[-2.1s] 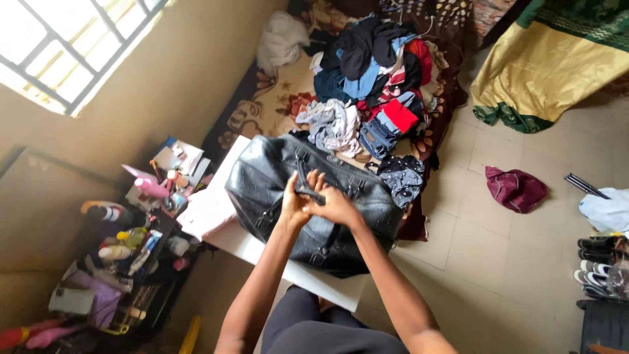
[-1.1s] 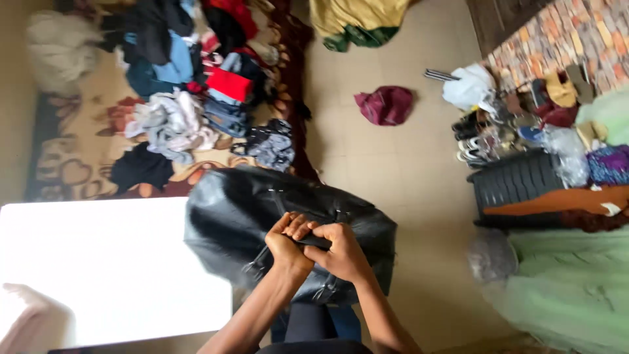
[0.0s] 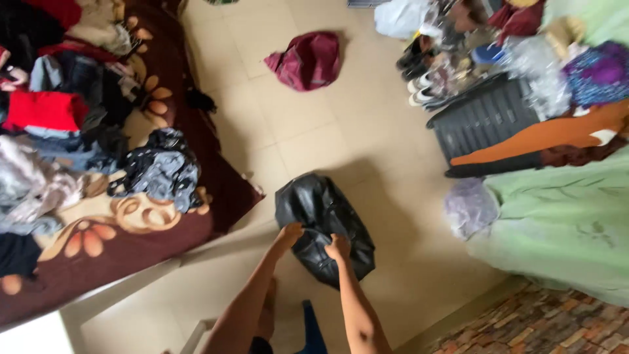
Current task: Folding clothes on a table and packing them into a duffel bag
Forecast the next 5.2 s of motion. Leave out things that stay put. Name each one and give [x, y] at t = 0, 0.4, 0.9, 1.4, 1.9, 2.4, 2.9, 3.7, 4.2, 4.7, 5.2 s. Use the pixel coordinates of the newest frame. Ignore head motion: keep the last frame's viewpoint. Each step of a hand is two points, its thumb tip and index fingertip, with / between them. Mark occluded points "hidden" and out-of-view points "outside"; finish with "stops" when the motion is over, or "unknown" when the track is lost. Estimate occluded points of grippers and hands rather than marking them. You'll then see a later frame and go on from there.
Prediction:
white shirt with black letter print: hidden hidden hidden hidden hidden hidden hidden hidden [20, 190] outside hidden
left hand: [312, 225]/[307, 217] [285, 239]/[287, 229] outside outside outside outside outside outside outside outside unknown
right hand: [324, 245]/[329, 235] [290, 242]/[292, 227] [152, 326]/[148, 310] outside [138, 335]/[133, 317] [116, 320]/[103, 303] [34, 293]/[27, 282] [38, 226]/[31, 220] [29, 198]/[26, 191] outside unknown

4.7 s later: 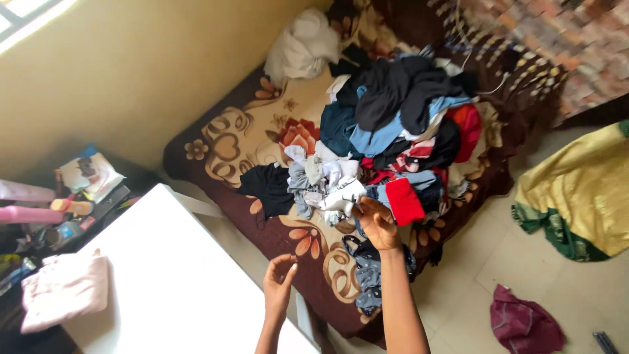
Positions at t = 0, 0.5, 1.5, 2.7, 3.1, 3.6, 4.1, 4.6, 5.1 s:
white shirt with black letter print: [342, 197] outside outside outside outside outside [209, 345] outside outside
left hand: [295, 266]/[290, 257] outside outside outside [162, 286]/[169, 272] [215, 258]/[215, 261] [209, 339]/[217, 323] outside [208, 348]/[212, 343]
right hand: [375, 216]/[365, 198] outside outside outside outside [298, 315]/[300, 308] outside outside outside

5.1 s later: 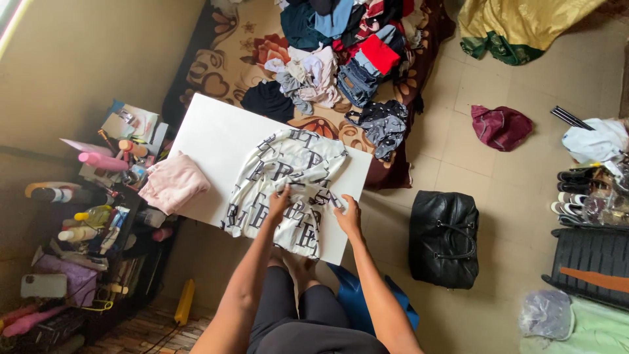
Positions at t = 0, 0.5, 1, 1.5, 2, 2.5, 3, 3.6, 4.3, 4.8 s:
white shirt with black letter print: [288, 191] [290, 194] [282, 184] [270, 189] [261, 181] [269, 193] [264, 191] stops
left hand: [290, 181]/[290, 185] [298, 204]/[299, 198] [274, 194]/[275, 192] [210, 166]/[211, 170] [193, 170]/[194, 175] [210, 206]/[208, 219] [220, 225]/[211, 219] [252, 240]/[253, 234] [238, 225]/[238, 220] [235, 231]/[237, 221]
right hand: [335, 208]/[341, 194] [340, 207]/[342, 207] [254, 224]/[249, 212] [313, 170]/[308, 159] [304, 147]/[303, 142] [290, 135]/[290, 131] [301, 160]/[302, 152] [295, 243]/[300, 240] [235, 260]/[236, 247] [282, 240]/[287, 244]

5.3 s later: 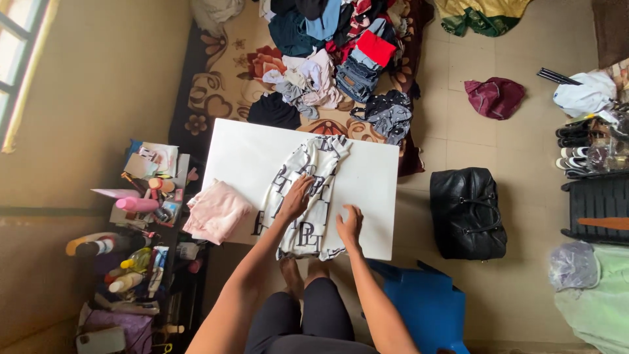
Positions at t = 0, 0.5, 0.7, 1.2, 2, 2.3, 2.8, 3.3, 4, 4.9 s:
white shirt with black letter print: [305, 199] [305, 195] [303, 196] [308, 195] [301, 203] [298, 203] [304, 202] [308, 202] [312, 205] [320, 204]
left hand: [307, 195]/[315, 180] [319, 169]/[300, 144] [318, 167]/[298, 143] [268, 183]/[257, 172] [272, 250]/[255, 245] [267, 250]/[266, 252] [269, 257]/[265, 251] [266, 257]/[266, 255] [280, 227]/[279, 220] [309, 172]/[302, 154]
right hand: [339, 215]/[344, 205] [328, 154]/[331, 134] [326, 152]/[330, 132] [336, 206]/[346, 194] [278, 262]/[274, 251] [286, 268]/[284, 256] [281, 259]/[294, 255] [279, 255]/[276, 252] [335, 233]/[329, 227] [340, 205]/[339, 210]

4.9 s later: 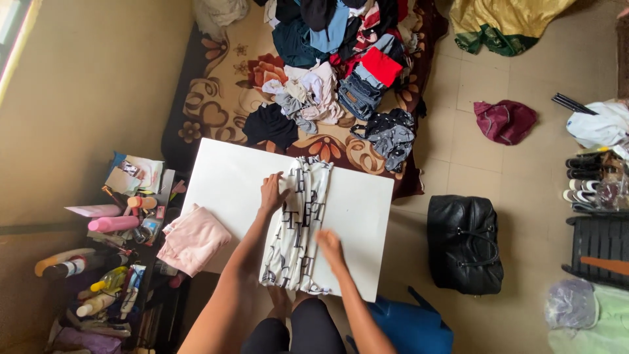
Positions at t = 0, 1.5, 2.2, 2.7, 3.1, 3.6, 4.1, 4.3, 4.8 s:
white shirt with black letter print: [298, 225] [287, 206] [294, 239] [288, 248] [285, 242] [291, 255] [299, 177] [302, 161] [298, 246]
left hand: [289, 191]/[283, 171] [295, 152]/[285, 144] [291, 250]/[292, 251] [270, 276]/[266, 261] [283, 220]/[266, 207] [290, 224]/[288, 222] [290, 174]/[287, 172] [297, 175]/[294, 172] [297, 272]/[294, 268]
right hand: [317, 231]/[316, 234] [295, 137]/[301, 128] [302, 274]/[295, 263] [303, 286]/[304, 280] [303, 223]/[318, 217] [296, 225]/[305, 224] [297, 182]/[311, 163] [301, 182]/[318, 168] [299, 274]/[312, 263]

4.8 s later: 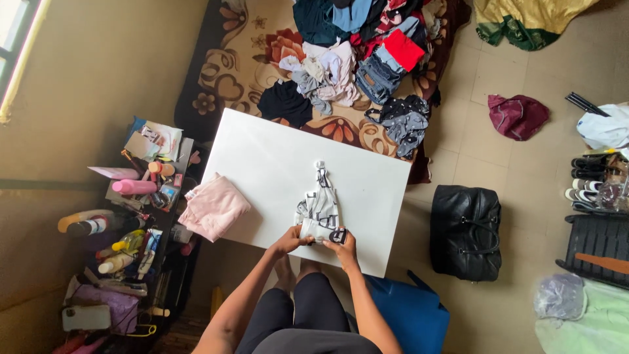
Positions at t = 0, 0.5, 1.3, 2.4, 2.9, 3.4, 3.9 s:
white shirt with black letter print: [319, 214] [318, 210] [317, 204] [314, 201] [312, 201] [306, 213] [351, 223]
left hand: [317, 238]/[315, 236] [313, 210]/[308, 213] [322, 206]/[306, 205] [308, 205]/[298, 210] [309, 204]/[297, 209] [309, 196]/[306, 202] [367, 229]/[363, 228]
right hand: [320, 241]/[332, 231] [321, 212]/[329, 207] [314, 201]/[326, 195] [315, 202]/[326, 203] [313, 213]/[307, 206] [311, 201]/[314, 195] [360, 235]/[362, 218]

